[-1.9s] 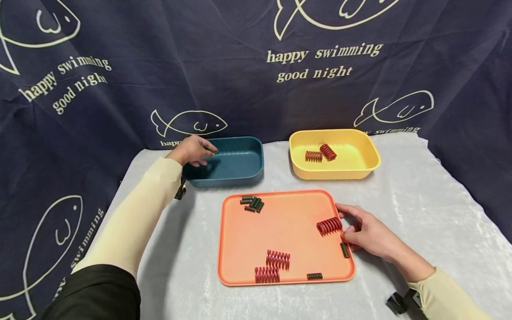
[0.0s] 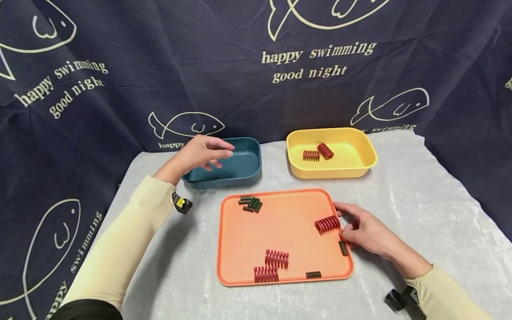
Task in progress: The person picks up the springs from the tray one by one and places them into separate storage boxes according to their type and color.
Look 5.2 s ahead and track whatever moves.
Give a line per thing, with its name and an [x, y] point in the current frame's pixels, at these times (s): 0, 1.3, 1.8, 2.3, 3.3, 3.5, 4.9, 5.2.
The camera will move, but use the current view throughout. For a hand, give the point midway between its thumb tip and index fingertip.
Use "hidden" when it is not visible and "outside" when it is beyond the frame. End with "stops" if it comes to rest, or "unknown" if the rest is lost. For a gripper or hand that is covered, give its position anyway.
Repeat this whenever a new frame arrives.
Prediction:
small dark green spring: [244, 202] [246, 203] [247, 204] [245, 204] [243, 193] [235, 184] [218, 155] [219, 159]
left hand: [236, 153] [250, 203] [252, 206] [251, 208] [246, 191] [242, 181] [223, 154] [223, 158]

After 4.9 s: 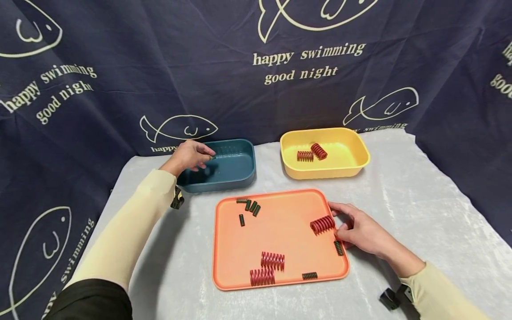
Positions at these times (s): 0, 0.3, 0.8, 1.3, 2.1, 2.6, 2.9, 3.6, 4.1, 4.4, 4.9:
small dark green spring: [212, 157] [213, 161] [215, 170] [216, 169] hidden hidden [214, 173] stops
left hand: [216, 156] [216, 161] [219, 170] [221, 166] [241, 164] [250, 185] [252, 199] [250, 204] [250, 204] [250, 206] [248, 209]

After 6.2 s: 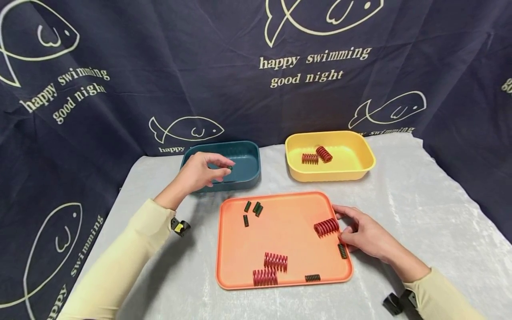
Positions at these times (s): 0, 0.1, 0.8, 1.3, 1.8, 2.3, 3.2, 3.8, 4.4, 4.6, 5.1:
small dark green spring: [231, 168] [230, 164] [225, 149] [219, 150] [218, 162] [217, 170] stops
left hand: [237, 170] [236, 166] [229, 151] [223, 152] [223, 164] [223, 171] [225, 155] [243, 171] [253, 197] [254, 201] [255, 207]

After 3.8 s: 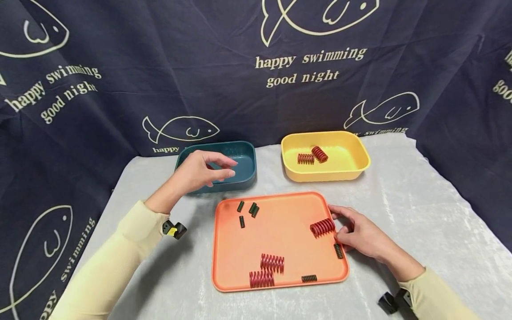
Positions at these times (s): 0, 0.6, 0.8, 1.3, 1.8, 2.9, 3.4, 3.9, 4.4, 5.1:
small dark green spring: [241, 206] [241, 206] [241, 205] [244, 205] [245, 207] [236, 179] [232, 165] [231, 152] [228, 150] [220, 162]
left hand: [239, 171] [249, 197] [250, 202] [252, 207] [252, 210] [242, 182] [238, 168] [235, 156] [232, 153] [224, 163]

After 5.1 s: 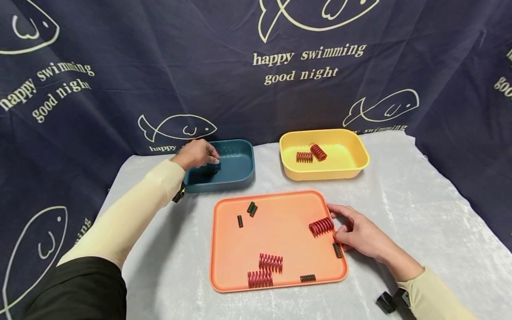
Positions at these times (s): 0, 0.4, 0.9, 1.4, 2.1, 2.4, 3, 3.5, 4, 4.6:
small dark green spring: [250, 207] [250, 207] [250, 207] [250, 207] [250, 207] [250, 207] [252, 207] [252, 208] [248, 205] [238, 186]
left hand: [222, 162] [216, 164] [217, 163] [225, 154] [247, 176] [255, 192] [261, 210] [259, 211] [257, 208] [245, 189]

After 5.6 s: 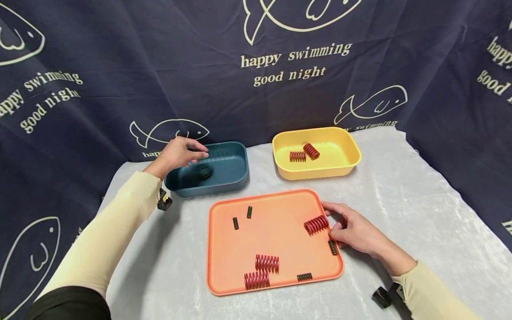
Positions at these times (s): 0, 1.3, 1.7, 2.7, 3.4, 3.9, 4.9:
small dark green spring: [206, 152] [206, 166] [208, 170] [208, 170] [208, 170] [208, 170] hidden
small dark green spring: [235, 223] [235, 223] [235, 223] [235, 223] [235, 221] [234, 221] [221, 184]
left hand: [211, 154] [212, 161] [215, 156] [236, 208] [245, 222] [244, 225] [226, 187]

